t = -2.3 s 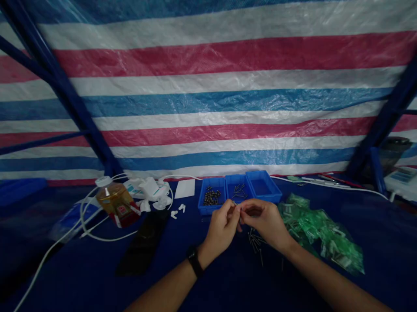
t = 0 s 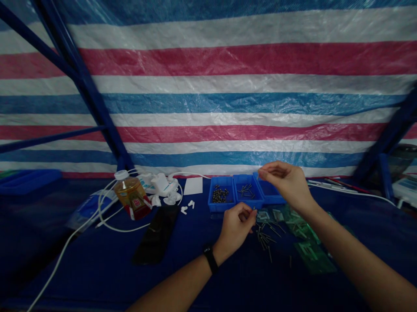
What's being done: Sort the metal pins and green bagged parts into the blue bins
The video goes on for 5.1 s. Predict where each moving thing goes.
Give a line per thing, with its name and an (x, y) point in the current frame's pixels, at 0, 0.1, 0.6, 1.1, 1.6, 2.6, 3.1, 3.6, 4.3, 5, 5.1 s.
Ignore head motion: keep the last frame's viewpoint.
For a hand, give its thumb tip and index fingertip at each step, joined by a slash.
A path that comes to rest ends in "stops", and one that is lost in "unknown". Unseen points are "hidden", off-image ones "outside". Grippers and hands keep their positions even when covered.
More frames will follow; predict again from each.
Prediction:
thin metal pin: (259, 174) (251, 169) hidden hidden hidden hidden hidden hidden hidden hidden hidden
thin metal pin: hidden hidden hidden hidden hidden hidden (267, 252) (265, 263) (254, 253) (240, 239) (240, 239)
left hand: (258, 211)/(254, 216) (258, 211)/(253, 217) (260, 213)/(256, 216) (252, 219)/(256, 225) (249, 218)/(253, 224) unknown
right hand: (257, 171)/(259, 171) (254, 165)/(254, 164) (256, 210)/(255, 209) (265, 182)/(260, 180) (271, 241)/(260, 239) (267, 230)/(260, 231) (265, 223)/(261, 218) (262, 219)/(260, 213) (260, 221)/(259, 215) (258, 180)/(259, 178) (256, 175)/(256, 174)

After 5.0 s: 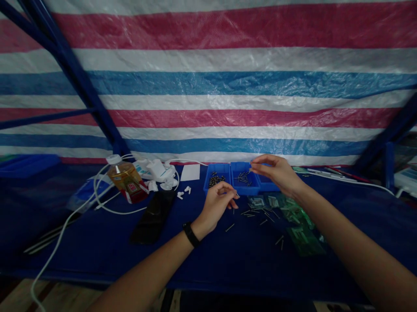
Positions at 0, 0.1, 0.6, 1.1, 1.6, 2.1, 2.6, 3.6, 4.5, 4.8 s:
thin metal pin: (230, 228) (230, 228) (230, 228) (230, 228) (233, 216) (246, 192) (246, 194) hidden hidden hidden
left hand: (239, 192)/(235, 193) (237, 191)/(233, 192) (240, 191)/(239, 190) (223, 226)/(225, 219) (226, 222)/(228, 220) (245, 200)/(243, 191) (248, 200)/(245, 193) (247, 203)/(246, 199) (252, 219)/(249, 214) (250, 219)/(247, 221)
right hand: (253, 167)/(255, 166) (252, 162)/(253, 162) (249, 169)/(248, 168) (244, 208)/(229, 208) (244, 209)/(239, 210) (251, 193)/(250, 189) (243, 195)/(246, 197) (247, 182)/(246, 178) (267, 207)/(264, 205) (273, 219)/(273, 217)

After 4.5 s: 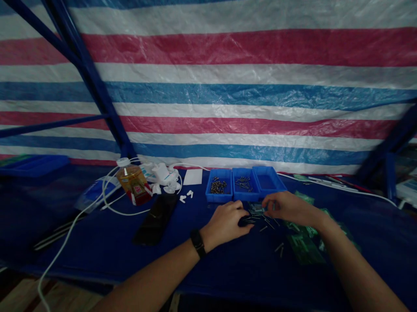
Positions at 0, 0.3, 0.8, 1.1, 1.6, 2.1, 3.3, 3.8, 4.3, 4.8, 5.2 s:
thin metal pin: hidden hidden (252, 219) (246, 204) (244, 202) (245, 198) (251, 203) (248, 204) (250, 205) (252, 202) (246, 191)
left hand: (252, 223)/(249, 218) (251, 223)/(247, 225) (245, 220)/(245, 222) (248, 208)/(246, 209) (250, 205)/(245, 205) (250, 204)/(245, 203) (256, 216)/(250, 203) (253, 209)/(246, 199) (251, 206)/(245, 199) (249, 202)/(243, 195) (249, 203)/(242, 196)
right hand: (267, 212)/(264, 210) (273, 224)/(273, 222) (273, 226)/(270, 224) (271, 218)/(268, 218) (275, 219)/(271, 219) (276, 222)/(271, 222) (253, 197)/(255, 195) (249, 203)/(248, 205) (251, 206)/(250, 204) (255, 200)/(256, 201) (249, 194)/(248, 191)

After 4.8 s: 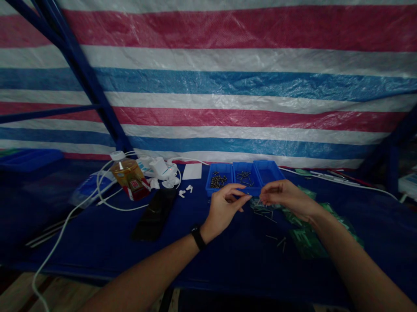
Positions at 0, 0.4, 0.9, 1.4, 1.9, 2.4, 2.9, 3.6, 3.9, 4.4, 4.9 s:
small clear green plastic bag: (257, 204) (257, 204) (257, 204) (257, 204) (257, 204) (257, 204) (257, 204) (257, 204) (289, 179) hidden hidden
thin metal pin: (255, 198) (248, 186) (253, 175) hidden hidden hidden hidden hidden hidden hidden hidden
left hand: (251, 198)/(245, 190) (251, 198)/(244, 191) (246, 197)/(242, 182) (247, 207)/(250, 208) (256, 213)/(259, 206) (253, 200)/(254, 199) (247, 204)/(250, 203) (245, 208)/(253, 201) (244, 208)/(248, 206) (248, 204)/(254, 198) (249, 208)/(255, 205)
right hand: (258, 195)/(258, 196) (252, 189)/(250, 186) (257, 178)/(257, 170) (274, 222)/(274, 219) (277, 216)/(272, 216) (265, 201)/(263, 202) (265, 210)/(260, 203) (263, 205)/(260, 206) (292, 184)/(290, 183) (282, 208)/(268, 201) (273, 210)/(266, 211)

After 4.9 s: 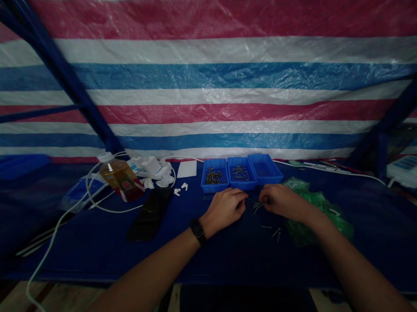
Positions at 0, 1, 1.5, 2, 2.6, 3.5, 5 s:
thin metal pin: hidden hidden hidden hidden (242, 209) (245, 176) hidden
left hand: (244, 202)/(250, 199) (245, 209)/(252, 211) (237, 210)/(241, 210) (235, 208)/(241, 210) (237, 211)/(241, 211) (244, 194)/(241, 193) (218, 167)/(217, 166)
right hand: (267, 203)/(260, 204) (260, 205)/(250, 206) (255, 209)/(249, 211) (250, 204)/(243, 201) (246, 211)/(242, 211) (252, 180)/(249, 178) (262, 174)/(258, 175)

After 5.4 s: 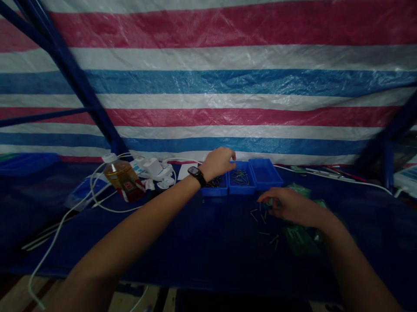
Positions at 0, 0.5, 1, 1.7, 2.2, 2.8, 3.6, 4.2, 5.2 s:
thin metal pin: (254, 216) (254, 216) (255, 215) (250, 163) hidden hidden hidden hidden hidden
left hand: (232, 164)/(232, 162) (243, 214)/(243, 211) (251, 217)/(251, 216) (245, 207)/(253, 199) (242, 209)/(248, 209) (221, 174)/(225, 170) (257, 222)/(255, 219) (248, 221)/(248, 222) (230, 196)/(235, 199)
right hand: (272, 210)/(257, 203) (264, 208)/(258, 211) (267, 213)/(262, 214) (253, 166)/(250, 167) (265, 208)/(258, 206) (263, 155)/(269, 155) (272, 219)/(271, 222) (261, 167)/(261, 167) (276, 245)/(262, 240)

